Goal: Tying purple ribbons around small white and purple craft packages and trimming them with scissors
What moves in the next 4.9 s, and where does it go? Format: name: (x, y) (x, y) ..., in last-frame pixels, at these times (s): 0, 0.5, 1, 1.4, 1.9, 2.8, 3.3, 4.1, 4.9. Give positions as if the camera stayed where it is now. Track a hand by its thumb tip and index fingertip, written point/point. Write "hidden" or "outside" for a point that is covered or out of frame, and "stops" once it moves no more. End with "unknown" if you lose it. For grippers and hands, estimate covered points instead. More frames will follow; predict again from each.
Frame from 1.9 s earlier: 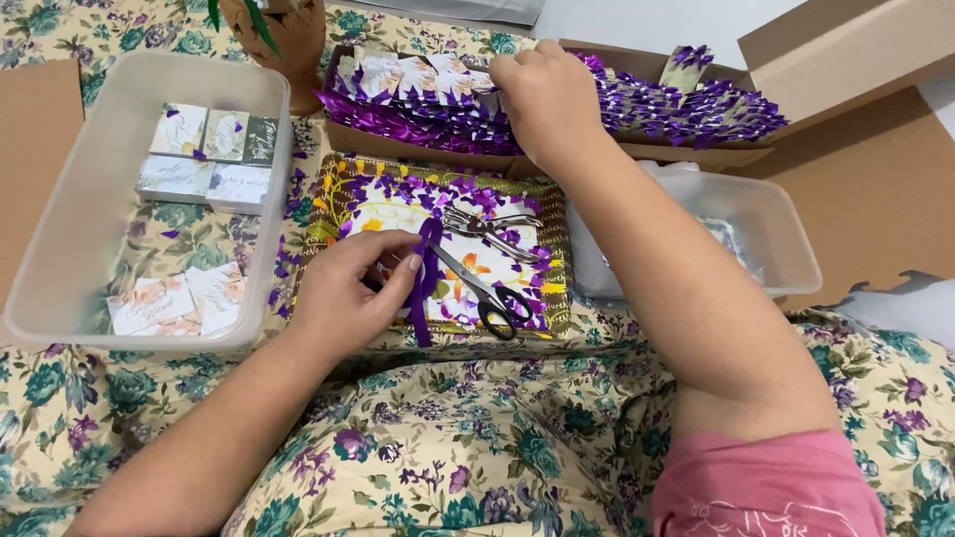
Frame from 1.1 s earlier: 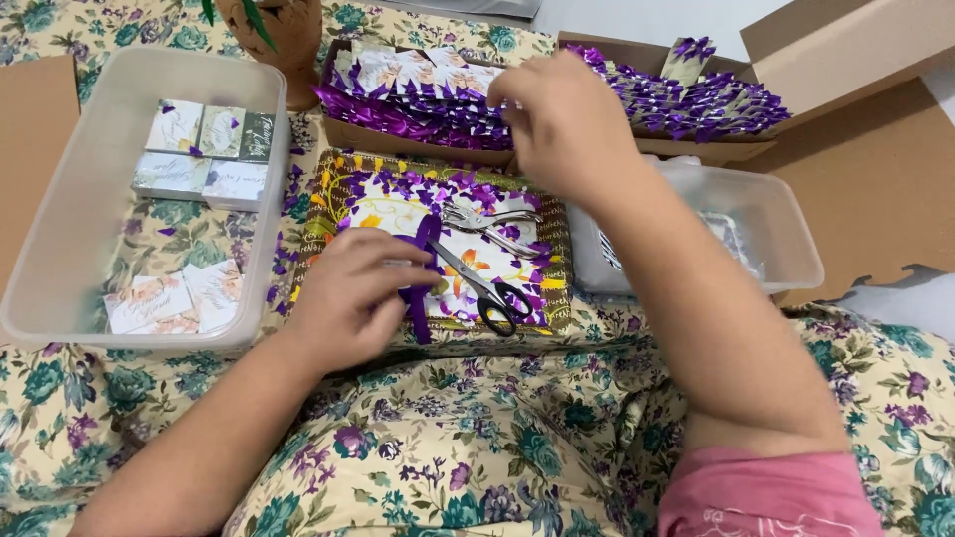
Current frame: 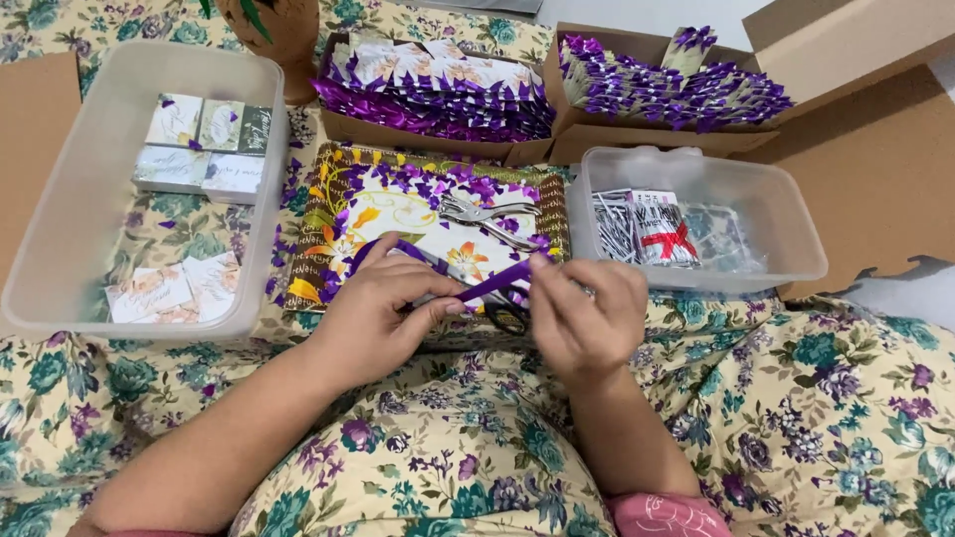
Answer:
black-handled scissors: (480, 292) (477, 282) (475, 274) (482, 263) stops
left hand: (455, 301)/(462, 292) (468, 285)/(471, 279) (395, 209)/(393, 192) (388, 212)/(367, 180) (470, 322)/(474, 237) (463, 300)/(470, 238) (469, 307)/(476, 234) (455, 287)/(481, 229) (465, 322)/(492, 302)
right hand: (539, 263)/(533, 261) (482, 294)/(473, 285) (496, 291)/(477, 269) (510, 282)/(492, 260) (489, 294)/(492, 284) (517, 272)/(516, 268) (523, 264)/(523, 266) (522, 267)/(526, 260) (513, 279)/(533, 253)

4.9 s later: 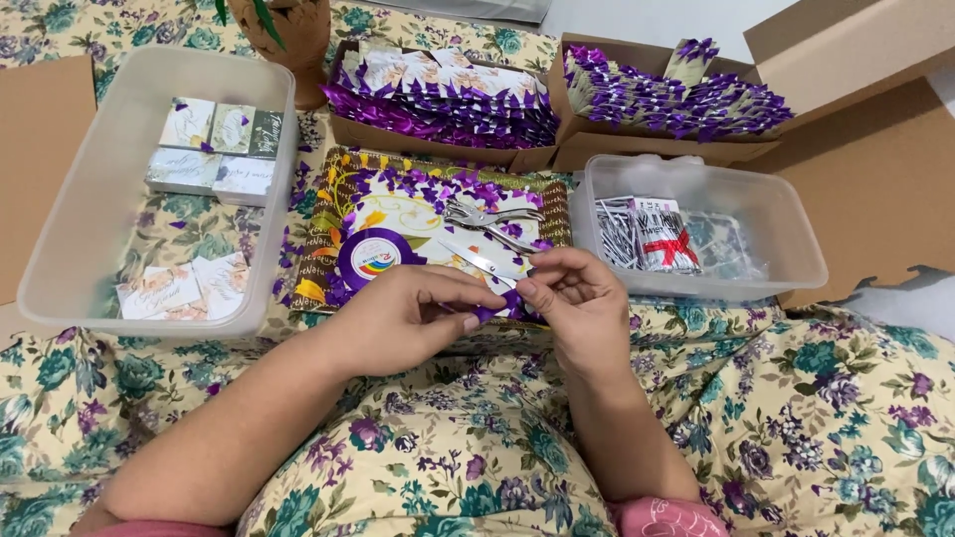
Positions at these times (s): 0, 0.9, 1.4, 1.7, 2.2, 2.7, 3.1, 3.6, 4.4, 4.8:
black-handled scissors: (485, 268) (503, 268) (506, 265) (512, 318) (502, 335) (504, 343) (539, 326) (558, 257) (542, 268) (563, 266)
left hand: (469, 324)/(497, 305) (452, 289)/(460, 252) (441, 280)/(448, 240) (432, 294)/(442, 247) (447, 329)/(470, 288) (457, 340)/(478, 301) (464, 254)/(469, 210) (495, 296)/(503, 273) (460, 268)/(459, 262) (467, 285)/(452, 242)
right hand: (517, 282)/(537, 257) (519, 299)/(518, 261) (536, 301)/(518, 264) (535, 377)/(509, 315) (520, 388)/(494, 328) (515, 398)/(491, 335) (513, 378)/(503, 297) (492, 293)/(523, 268) (495, 309)/(518, 278) (512, 301)/(528, 266)

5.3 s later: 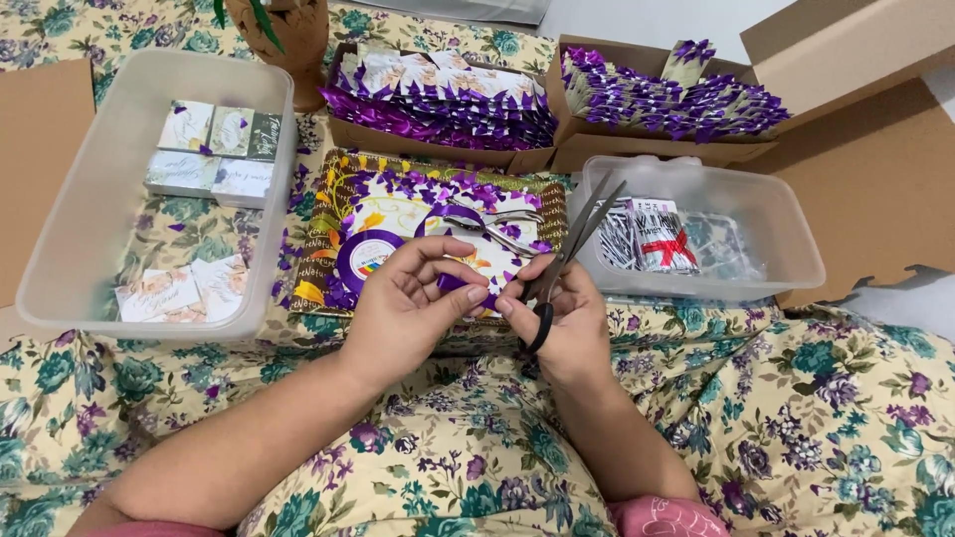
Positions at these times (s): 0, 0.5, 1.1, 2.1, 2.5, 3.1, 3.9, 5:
black-handled scissors: (555, 268) (548, 263) (565, 268) (502, 308) (501, 316) (499, 314) (496, 286) (479, 265)
short purple ribbon piece: hidden hidden hidden hidden hidden hidden (444, 260) (480, 318)
left hand: (480, 293)/(468, 248) (480, 320)/(491, 303) (468, 305)/(475, 296) (450, 303)/(455, 292) (456, 313)/(460, 306) (448, 309)/(453, 302) (429, 273)/(438, 261) (459, 337)/(468, 335)
right hand: (501, 300)/(527, 274) (499, 303)/(520, 274) (503, 306)/(532, 269) (496, 364)/(501, 302) (495, 372)/(503, 310) (500, 349)/(506, 314) (522, 303)/(522, 260) (513, 312)/(510, 309)

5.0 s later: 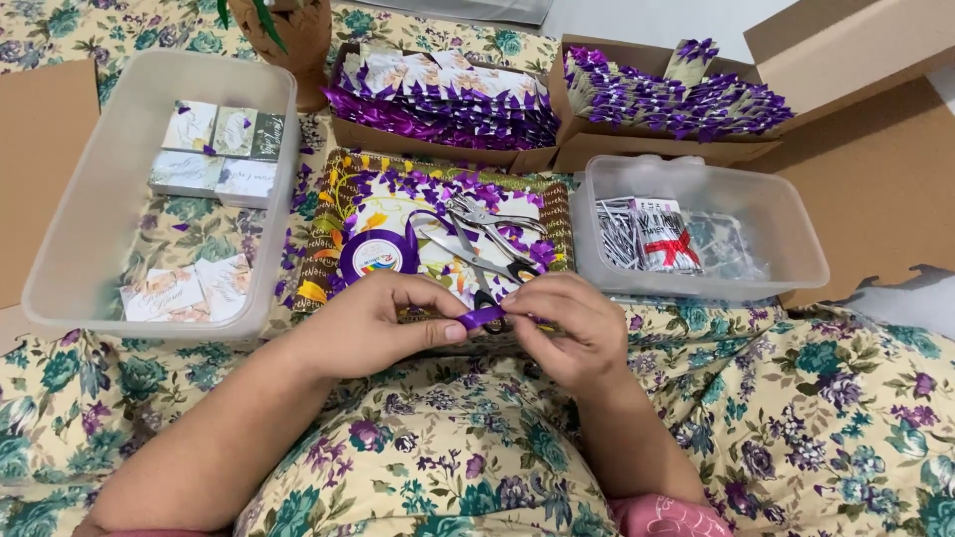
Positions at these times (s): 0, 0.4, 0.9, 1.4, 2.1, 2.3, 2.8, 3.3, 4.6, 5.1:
short purple ribbon piece: (479, 318) (479, 302) (495, 320) (472, 326) (474, 335) (474, 338) (481, 308) (487, 298) (475, 301) (474, 308)
left hand: (458, 336)/(467, 334) (469, 323)/(470, 304) (471, 328)/(464, 311) (449, 347)/(453, 343) (441, 346)/(442, 347) (446, 361)/(449, 355) (457, 311)/(457, 296) (480, 314)/(476, 299) (463, 316)/(459, 280) (470, 332)/(467, 293)
right hand: (512, 311)/(508, 308) (492, 317)/(495, 312) (519, 300)/(507, 313) (489, 320)/(482, 309) (496, 342)/(480, 335) (497, 329)/(488, 321) (490, 324)/(490, 311) (496, 293)/(503, 283) (482, 318)/(487, 285) (473, 322)/(472, 291)

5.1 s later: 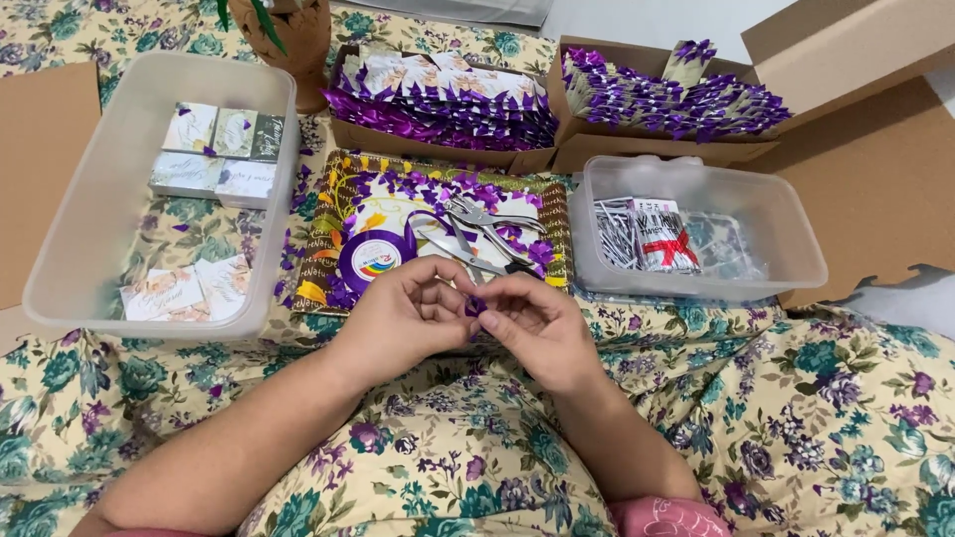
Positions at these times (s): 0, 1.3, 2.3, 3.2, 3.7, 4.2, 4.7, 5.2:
short purple ribbon piece: (476, 309) (483, 322) (487, 324) (488, 324) (487, 324) (489, 307) (480, 301) (475, 305)
silver twist tie: hidden hidden hidden hidden (644, 203) (487, 292) (469, 283) (466, 282)
left hand: (472, 332)/(468, 293) (463, 336)/(465, 313) (461, 341)/(467, 317) (463, 340)/(467, 317) (462, 337)/(466, 314) (466, 322)/(466, 299) (457, 313)/(457, 293) (451, 315)/(452, 293)
right hand: (474, 322)/(474, 292) (507, 316)/(508, 287) (638, 237)/(638, 240) (652, 230)/(648, 222) (648, 219)/(650, 204) (499, 296)/(500, 284) (480, 302)/(482, 274) (476, 307)/(475, 276)

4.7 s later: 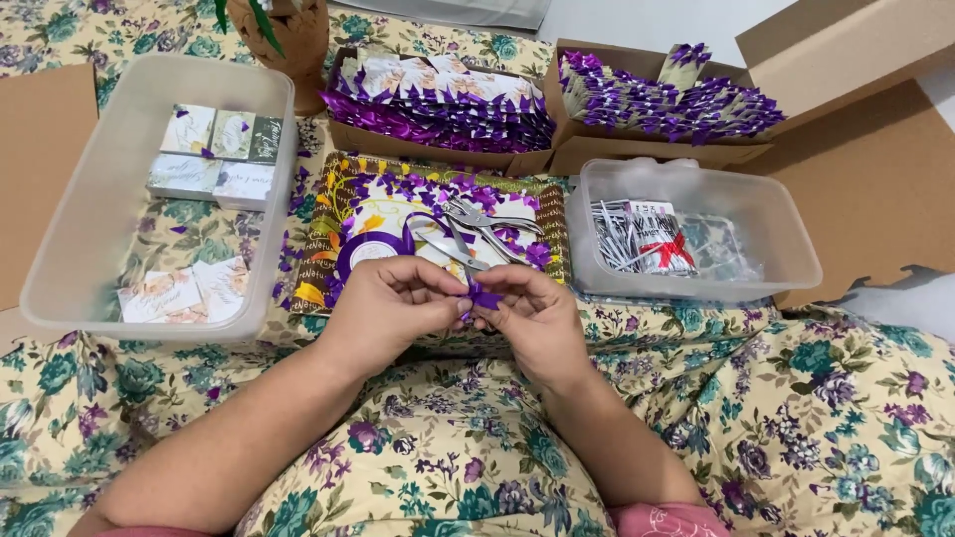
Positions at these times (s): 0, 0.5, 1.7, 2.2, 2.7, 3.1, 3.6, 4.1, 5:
silver twist tie: (470, 283) (467, 283) hidden hidden (462, 303) (481, 342) (490, 343) (463, 333) (468, 340)
left hand: (457, 314)/(458, 293) (452, 316)/(452, 294) (462, 316)/(466, 293) (464, 310)/(464, 292) (457, 296)/(455, 279) (468, 316)/(460, 279) (468, 318)/(465, 270) (461, 300)/(452, 250) (465, 303)/(458, 247)
right hand: (481, 303)/(482, 274) (476, 308)/(476, 277) (486, 301)/(486, 289) (482, 303)/(482, 290) (471, 319)/(489, 271) (482, 306)/(476, 289) (484, 315)/(481, 313) (471, 328)/(463, 327) (467, 345)/(462, 344)

